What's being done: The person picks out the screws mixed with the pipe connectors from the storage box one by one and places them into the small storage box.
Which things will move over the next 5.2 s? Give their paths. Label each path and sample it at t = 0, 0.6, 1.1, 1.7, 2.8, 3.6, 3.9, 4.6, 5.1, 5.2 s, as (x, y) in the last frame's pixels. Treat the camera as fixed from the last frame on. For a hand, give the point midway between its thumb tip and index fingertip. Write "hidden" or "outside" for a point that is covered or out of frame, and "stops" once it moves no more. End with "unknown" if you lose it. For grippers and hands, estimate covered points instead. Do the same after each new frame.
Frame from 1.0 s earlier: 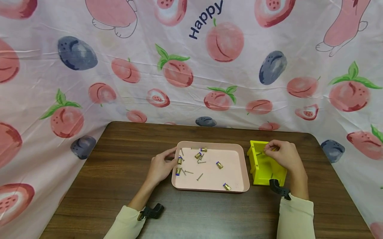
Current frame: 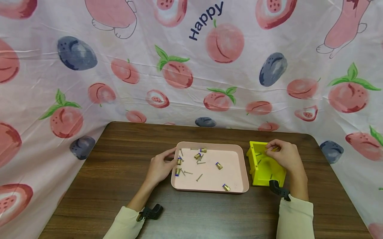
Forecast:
right hand: (259, 149) (251, 145) (243, 146) (232, 148) (212, 151) (199, 152) (197, 155) (197, 157) stops

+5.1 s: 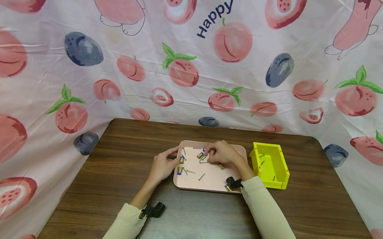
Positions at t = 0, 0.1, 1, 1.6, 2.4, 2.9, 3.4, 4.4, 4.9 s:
brass screw: (204, 158) (205, 158) (205, 159) (207, 159) (211, 154) (217, 151) (225, 151) (238, 152) (247, 150)
right hand: (201, 158) (201, 158) (202, 159) (204, 159) (207, 154) (214, 152) (221, 153) (235, 154) (243, 152)

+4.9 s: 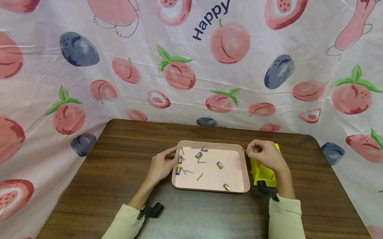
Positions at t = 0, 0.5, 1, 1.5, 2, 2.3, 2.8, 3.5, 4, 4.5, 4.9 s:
brass screw: (245, 150) (251, 152) (256, 154) (261, 153) stops
right hand: (241, 152) (247, 152) (251, 152) (257, 150) (260, 149) (260, 149) (261, 149) (259, 147) (251, 144) (242, 141) (235, 141)

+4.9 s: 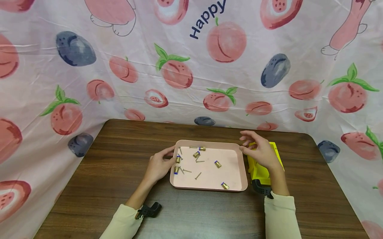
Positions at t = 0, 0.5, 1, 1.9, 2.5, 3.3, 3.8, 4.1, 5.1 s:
right hand: (233, 140) (227, 141) (219, 143) (204, 147) (195, 152) (195, 160) stops

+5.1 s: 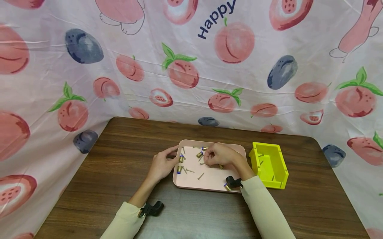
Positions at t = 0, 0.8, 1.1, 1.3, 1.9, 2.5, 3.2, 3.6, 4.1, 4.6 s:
brass screw: (203, 163) (205, 161) (208, 160) (210, 160) (213, 159) (220, 158) (229, 155) (234, 153) (241, 152) (249, 150)
right hand: (201, 162) (204, 161) (206, 161) (208, 161) (211, 160) (216, 159) (227, 156) (231, 155) (237, 153) (247, 152)

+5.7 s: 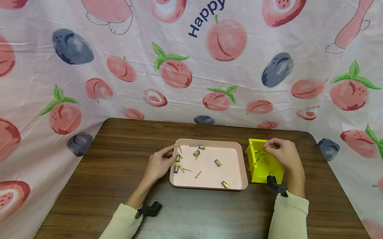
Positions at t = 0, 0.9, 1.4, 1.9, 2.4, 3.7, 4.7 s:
brass screw: (263, 152) (262, 152) (262, 161) stops
right hand: (258, 146) (257, 147) (257, 145) (251, 140) (243, 137) (225, 141) (204, 148)

